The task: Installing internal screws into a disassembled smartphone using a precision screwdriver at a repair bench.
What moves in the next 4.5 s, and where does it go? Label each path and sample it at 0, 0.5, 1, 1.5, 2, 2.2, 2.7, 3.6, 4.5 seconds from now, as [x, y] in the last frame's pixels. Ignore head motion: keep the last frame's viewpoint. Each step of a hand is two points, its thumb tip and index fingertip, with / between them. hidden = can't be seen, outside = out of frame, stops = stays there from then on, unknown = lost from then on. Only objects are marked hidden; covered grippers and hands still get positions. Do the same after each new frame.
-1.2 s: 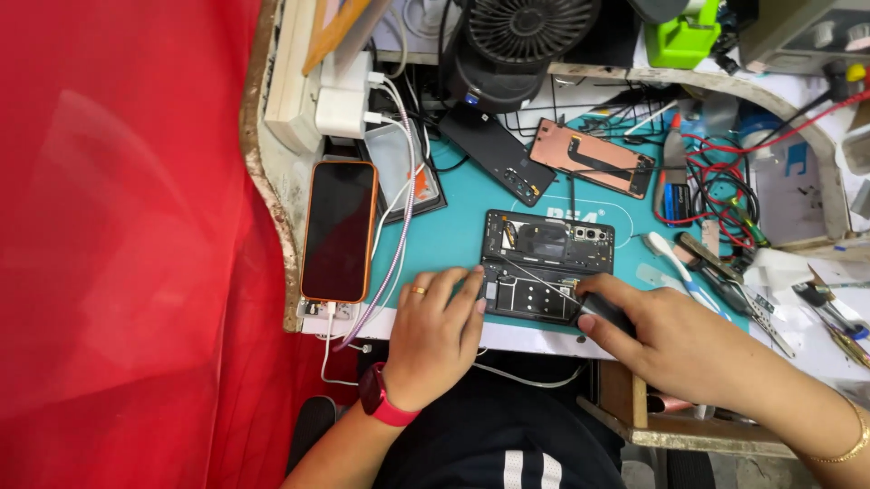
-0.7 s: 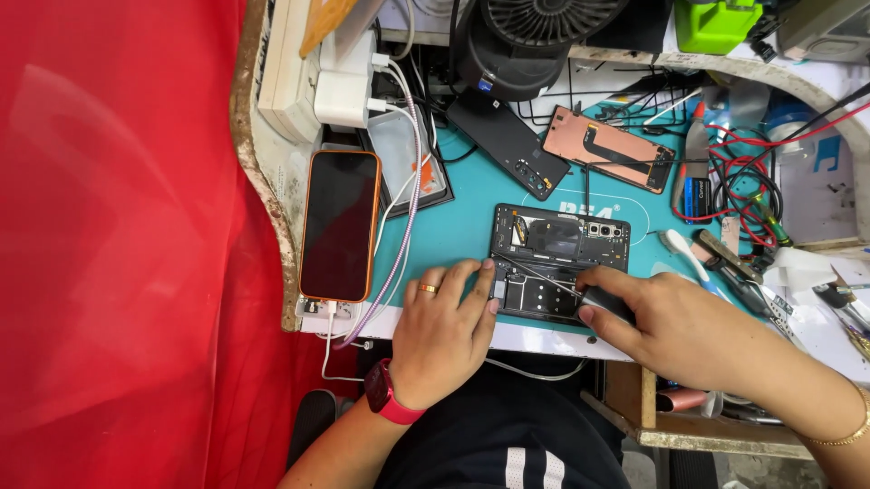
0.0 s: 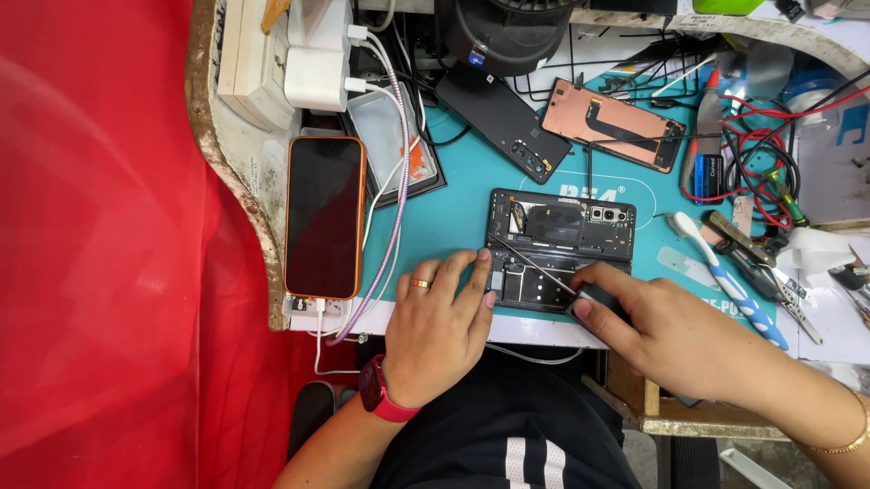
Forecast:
grey electric precision screwdriver: [601, 303] [573, 357] [567, 353] [564, 348] [563, 345] [563, 343] [560, 339] [567, 342] [604, 390]
left hand: [491, 296]/[488, 255] [491, 296]/[489, 254] [491, 295]/[488, 254] [490, 294]/[488, 253] [491, 295]/[489, 253] [490, 294]/[490, 252] [490, 293]/[490, 252] [491, 293]/[491, 253] [484, 315]/[492, 305]
right hand: [580, 306]/[570, 301] [565, 319]/[537, 334] [561, 316]/[532, 331] [559, 309]/[534, 327] [559, 305]/[533, 327] [559, 304]/[534, 326] [559, 298]/[531, 322] [561, 305]/[533, 315] [599, 398]/[571, 373]

